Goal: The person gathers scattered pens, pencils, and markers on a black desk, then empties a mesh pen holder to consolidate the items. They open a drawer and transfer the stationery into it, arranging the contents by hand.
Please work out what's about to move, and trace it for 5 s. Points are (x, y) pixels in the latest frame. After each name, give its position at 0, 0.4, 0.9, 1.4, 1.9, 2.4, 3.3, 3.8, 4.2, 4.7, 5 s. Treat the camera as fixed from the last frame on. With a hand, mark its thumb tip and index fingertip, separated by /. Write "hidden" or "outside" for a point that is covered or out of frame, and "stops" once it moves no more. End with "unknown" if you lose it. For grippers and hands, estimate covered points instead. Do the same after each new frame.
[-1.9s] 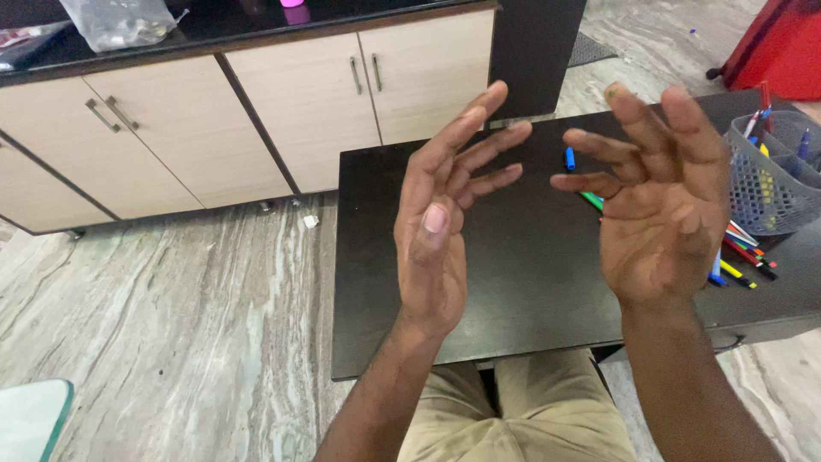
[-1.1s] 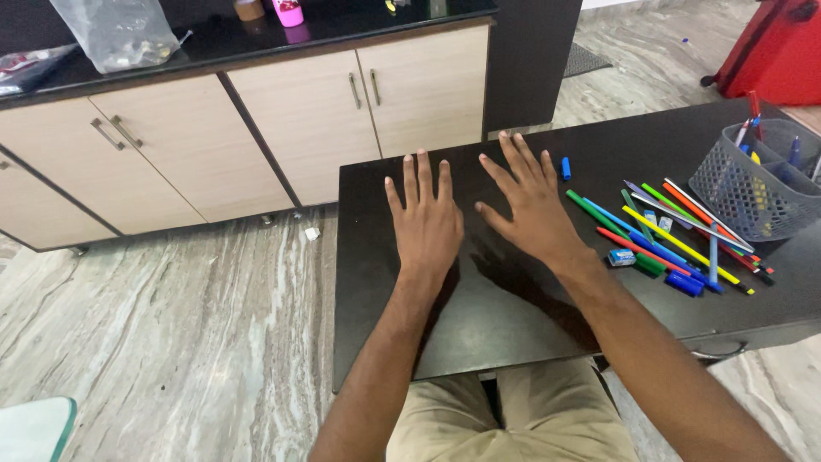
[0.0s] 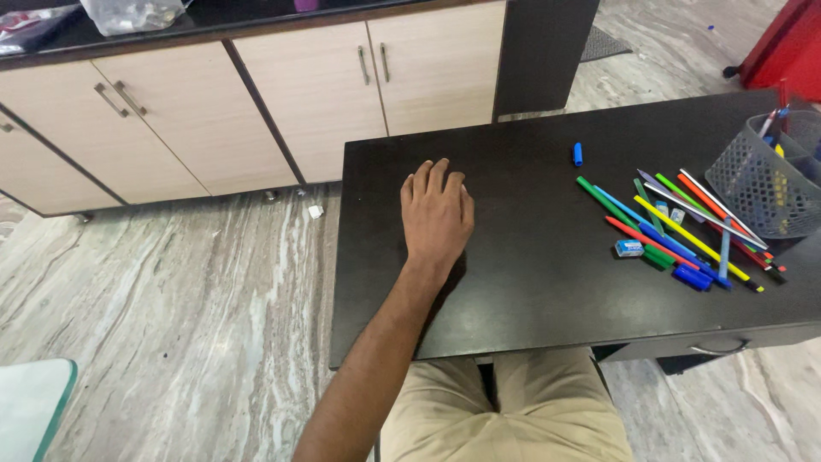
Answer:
red marker: (649, 241) (649, 241) (649, 241) (649, 241) (649, 241) (649, 241) (649, 241) (649, 241) (649, 241) (649, 241) (637, 227)
left hand: (461, 188)/(457, 175) (469, 192)/(465, 184) (466, 192)/(463, 187) (466, 188)/(464, 179) (466, 192)/(469, 183) (478, 193)/(475, 191) (483, 200)/(483, 191) stops
right hand: (680, 147)/(661, 152) (633, 167)/(619, 177) (635, 154)/(617, 173) outside/(775, 137) (490, 183)/(490, 172) (492, 203)/(491, 191) (635, 220)/(643, 207) (635, 235)/(642, 230) (627, 248)/(633, 234) (766, 192)/(773, 179) (611, 250)/(626, 226)

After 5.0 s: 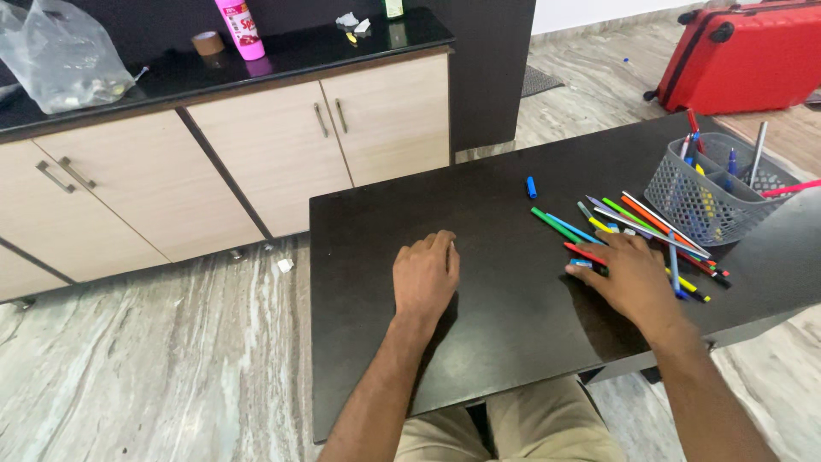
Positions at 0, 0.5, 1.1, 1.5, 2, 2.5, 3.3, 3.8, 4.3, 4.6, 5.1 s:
green marker: (561, 228) (561, 228) (557, 226) (540, 225) (543, 231) (546, 229) (489, 255) (498, 258) (509, 262) (493, 258) (493, 258)
red marker: (593, 255) (567, 254) (586, 258) (575, 249) (573, 250) (579, 253) (526, 272) (542, 285) stops
dark blue marker: (635, 268) (629, 265) (624, 263) (609, 248) (611, 251) (614, 253) (536, 263) (541, 273) stops
light blue marker: (573, 230) (559, 220) (570, 227) (555, 222) (556, 224) (560, 225) hidden hidden (547, 246) (526, 233) (526, 233)
yellow pencil: (647, 258) (630, 249) (611, 242) (603, 237) (627, 252) (614, 246) (539, 259) (549, 271) stops
lime green pencil: (634, 217) (634, 217) (634, 217) (634, 217) (634, 217) (631, 216) (542, 219) (526, 226) (530, 223) (542, 228) (542, 228)
silver pencil: (648, 231) (620, 227) (592, 224) (573, 221) (575, 225) (570, 224) (484, 236) (471, 259) (464, 254) (463, 223) (472, 285)
pale blue pen: (673, 263) hidden hidden hidden (680, 244) (682, 241) (586, 239) (574, 238) (563, 237) (558, 236) (585, 256)
gray-green pencil: (586, 212) (570, 215) (595, 211) (595, 211) (595, 211) (595, 211) (507, 222) (501, 229) (495, 237) stops
gray and red pen: (607, 208) (607, 208) (607, 208) (607, 208) (607, 208) (607, 208) (530, 221) (514, 230) stops
green sharpener: (613, 274) (601, 269) (614, 271) (609, 258) (597, 248) (566, 254) (512, 264) (508, 266) (503, 268) stops
blue-wrapped eraser: (581, 264) (582, 270) (582, 270) (582, 270) (582, 270) (587, 275) (526, 277) (519, 272) stops
small white and blue eraser: (616, 231) (616, 231) (616, 231) hidden hidden hidden hidden (525, 251) stops
small white and green eraser: (631, 237) (633, 240) (635, 243) hidden hidden hidden hidden hidden (542, 251) stops
left hand: (451, 243)/(450, 239) (456, 246)/(452, 244) (566, 281)/(573, 254) (556, 273)/(560, 265) (542, 249)/(542, 238) (583, 275)/(585, 242) (515, 275)/(506, 249) (501, 259)/(502, 251) (492, 251)/(493, 236) (456, 237)/(458, 231) (439, 246)/(430, 247)
right hand: (576, 274)/(585, 249) (585, 250)/(587, 225) (615, 284)/(615, 253) (607, 270)/(603, 256) (593, 254)/(592, 243) (602, 270)/(609, 232) (540, 279)/(527, 249) (554, 268)/(538, 248) (555, 261)/(543, 242) (568, 257)/(559, 245) (577, 250)/(569, 233)

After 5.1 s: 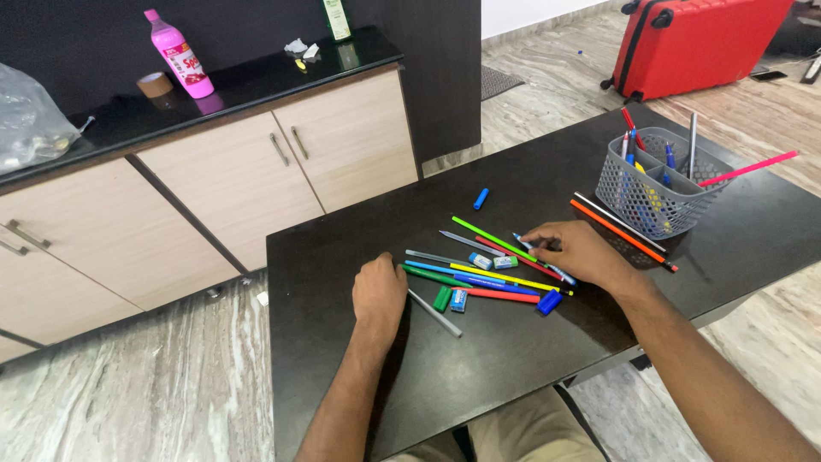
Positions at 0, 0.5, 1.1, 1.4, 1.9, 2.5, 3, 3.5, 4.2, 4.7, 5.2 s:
blue pen cap: (481, 199) (481, 199) (481, 199) (481, 199) (481, 199) (483, 195) (466, 216) (411, 233) (388, 247) (372, 256) (374, 254)
green marker: (434, 276) (434, 276) (404, 272) (398, 272) (393, 269) (430, 274) (430, 274) (435, 278) (431, 275) (415, 273) (405, 266)
red marker: (498, 295) (498, 295) (498, 295) (494, 300) (483, 296) (492, 297) (492, 297) (476, 297) (460, 300) (431, 294) (414, 292)
dark blue marker: (494, 284) (494, 284) (494, 284) (496, 291) (490, 288) (494, 289) (494, 289) (478, 281) (466, 289) (437, 277) (430, 279)
light blue marker: (436, 268) (436, 268) (436, 268) (436, 268) (436, 268) (436, 268) (435, 269) (434, 270) (422, 275) (404, 262) (403, 249)
yellow pencil: (511, 278) (511, 278) (511, 278) (508, 281) (480, 274) (511, 283) (511, 283) (489, 279) (484, 292) (462, 290) (440, 291)
lime green pencil: (494, 239) (494, 239) (485, 240) (477, 244) (469, 243) (514, 262) (514, 262) (466, 236) (450, 245) (440, 238) (440, 239)
orange pencil: (623, 235) (623, 235) (623, 235) (623, 235) (623, 235) (601, 222) (539, 247) (506, 248) (513, 291) (488, 284) (466, 293)
black and white striped pencil: (621, 222) (621, 222) (621, 222) (621, 222) (621, 222) (599, 206) (549, 220) (495, 235) (479, 239) (469, 242) (458, 244)
silver pencil: (427, 307) (425, 307) (425, 307) (425, 307) (425, 307) (425, 307) (425, 307) (425, 307) (425, 307) (409, 328) (408, 330)
pale blue pen: (544, 258) (551, 240) (512, 248) (511, 249) (509, 250) (528, 258) (528, 258) hidden hidden hidden hidden
gray-green pencil: (436, 258) (436, 258) (422, 254) (422, 254) (420, 253) (419, 251) (428, 254) (437, 256) (439, 239) (427, 239) (429, 230)
gray and red pen: (475, 244) (475, 244) (473, 245) (469, 245) (463, 245) (478, 251) (490, 255) (460, 242) (453, 244) (444, 238) (440, 239)
green sharpener: (441, 298) (441, 298) (441, 298) (441, 298) (441, 298) (441, 298) (441, 298) (441, 298) (407, 311) (385, 308) hidden
blue-wrapped eraser: (458, 300) (458, 300) (458, 300) (458, 300) (458, 300) (458, 300) (458, 300) (458, 300) (458, 300) (408, 297) (392, 292)
left hand: (398, 267)/(390, 269) (424, 257)/(418, 261) (472, 294)/(472, 280) (456, 291)/(467, 279) (459, 282)/(459, 269) (494, 225)/(491, 201) (462, 227)/(451, 231) (421, 264)/(410, 241) (419, 291)/(400, 250) (427, 300)/(406, 256) (417, 285)/(403, 256)
right hand: (535, 254)/(525, 237) (545, 236)/(531, 219) (517, 263)/(510, 250) (513, 268)/(503, 258) (505, 309)/(485, 277) (594, 231)/(600, 214) (543, 246)/(533, 240) (476, 295)/(463, 264) (462, 293)/(446, 258) (450, 304)/(436, 269) (421, 292)/(409, 261)

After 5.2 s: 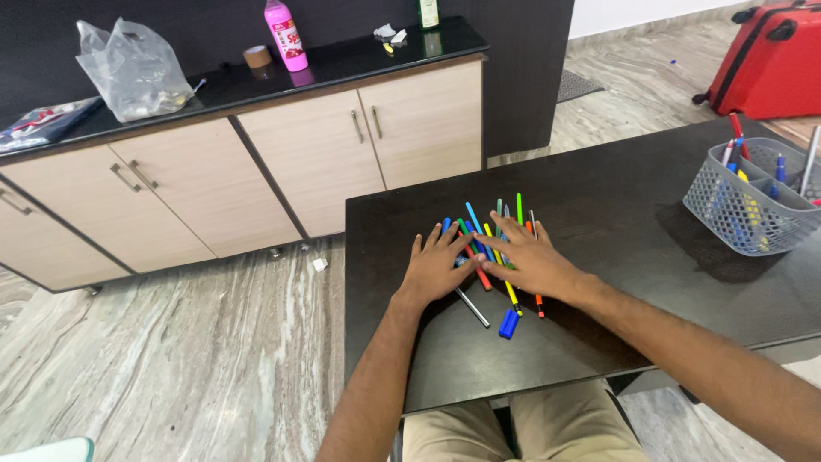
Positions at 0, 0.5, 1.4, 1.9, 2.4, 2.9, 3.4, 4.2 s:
green marker: (472, 241) (475, 262) (471, 247) (463, 257) (460, 251) stops
red marker: (477, 267) (473, 267) (451, 266) (452, 267) (453, 257) stops
dark blue marker: (494, 258) (487, 258) (490, 250) (476, 259) stops
yellow pencil: (503, 269) (501, 270) (512, 265) (515, 262) (515, 258) (502, 253) stops
lime green pencil: (520, 214) (520, 226) (516, 215) (512, 213) stops
orange pencil: (535, 269) (537, 273) (545, 272) (555, 272) (564, 271) (549, 270) stops
silver pencil: (467, 300) (462, 302) (462, 302) (462, 302) (458, 300) (425, 308) (430, 289) (440, 257)
blue sharpener: (509, 323) (509, 323) (509, 323) (509, 323) (509, 323) (509, 323) (504, 282) (493, 264)
blue-wrapped eraser: (460, 261) hidden hidden hidden (440, 262) (432, 250) (437, 249) (453, 256)
left hand: (481, 260)/(470, 233) (467, 251)/(464, 241) (463, 258)/(461, 238) (468, 260)/(466, 245) (437, 252)/(411, 266) (421, 264)/(417, 244) (434, 247)/(430, 245) (456, 249)/(444, 243)
right hand: (485, 267)/(476, 237) (501, 266)/(493, 249) (511, 263)/(488, 236) (509, 264)/(490, 245) (497, 265)/(487, 236) (489, 264)/(482, 234) (503, 282)/(490, 248) (492, 267)/(484, 244)

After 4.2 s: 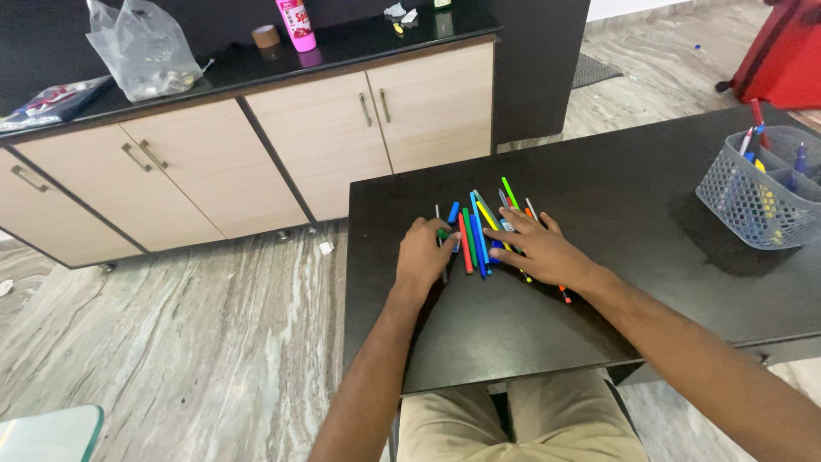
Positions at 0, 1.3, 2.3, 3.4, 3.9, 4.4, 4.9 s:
gray mesh pen holder: (765, 186) (765, 186) (765, 186) (716, 179) (506, 186) (497, 192) (496, 201)
red marker: (464, 243) (463, 256) (460, 267) stops
dark blue marker: (477, 246) (478, 256) (477, 268) stops
yellow pencil: (503, 240) (492, 260) stops
lime green pencil: (512, 196) (509, 202) (512, 214) stops
black and white striped pencil: (532, 210) hidden (563, 268) stops
silver pencil: (441, 244) (442, 217) hidden hidden hidden hidden hidden
gray and red pen: (505, 203) (512, 222) (517, 228) (517, 228) hidden hidden hidden
bunch of pink pencil and pens: outside outside outside (802, 161) (554, 156) (535, 166) (534, 175)
left hand: (458, 236)/(447, 230) (477, 256)/(476, 235) (476, 255)/(479, 235) (478, 247)/(484, 228) (489, 251)/(434, 177) (480, 237)/(430, 178) (487, 251)/(425, 177)
right hand: (494, 255)/(487, 231) (512, 234)/(505, 221) (517, 216)/(517, 200) (698, 216)/(784, 168) (523, 228)/(540, 161) (518, 234)/(527, 167) (520, 244)/(525, 171)

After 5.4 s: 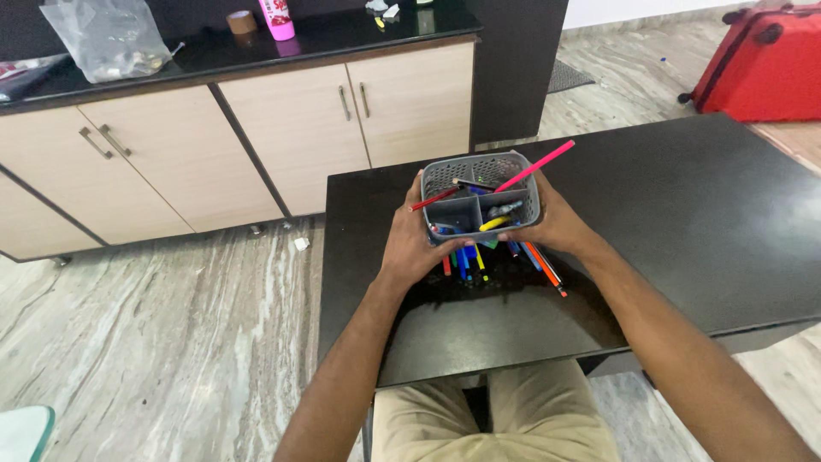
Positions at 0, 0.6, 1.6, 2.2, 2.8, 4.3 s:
gray mesh pen holder: (478, 198) (478, 202) (465, 199) (456, 194) (437, 182) (444, 185)
bunch of pink pencil and pens: (526, 171) (516, 181) (496, 210) (565, 176) (535, 206) (529, 230)
left hand: (474, 249)/(423, 171) (466, 240)/(423, 172) (447, 227)/(424, 176) (439, 220)/(410, 172) (426, 215)/(384, 167) (437, 217)/(390, 168)
right hand: (502, 240)/(512, 163) (497, 240)/(513, 156) (494, 226)/(474, 204) (569, 168)/(569, 164) (529, 178)/(533, 193) (493, 278)/(492, 231)

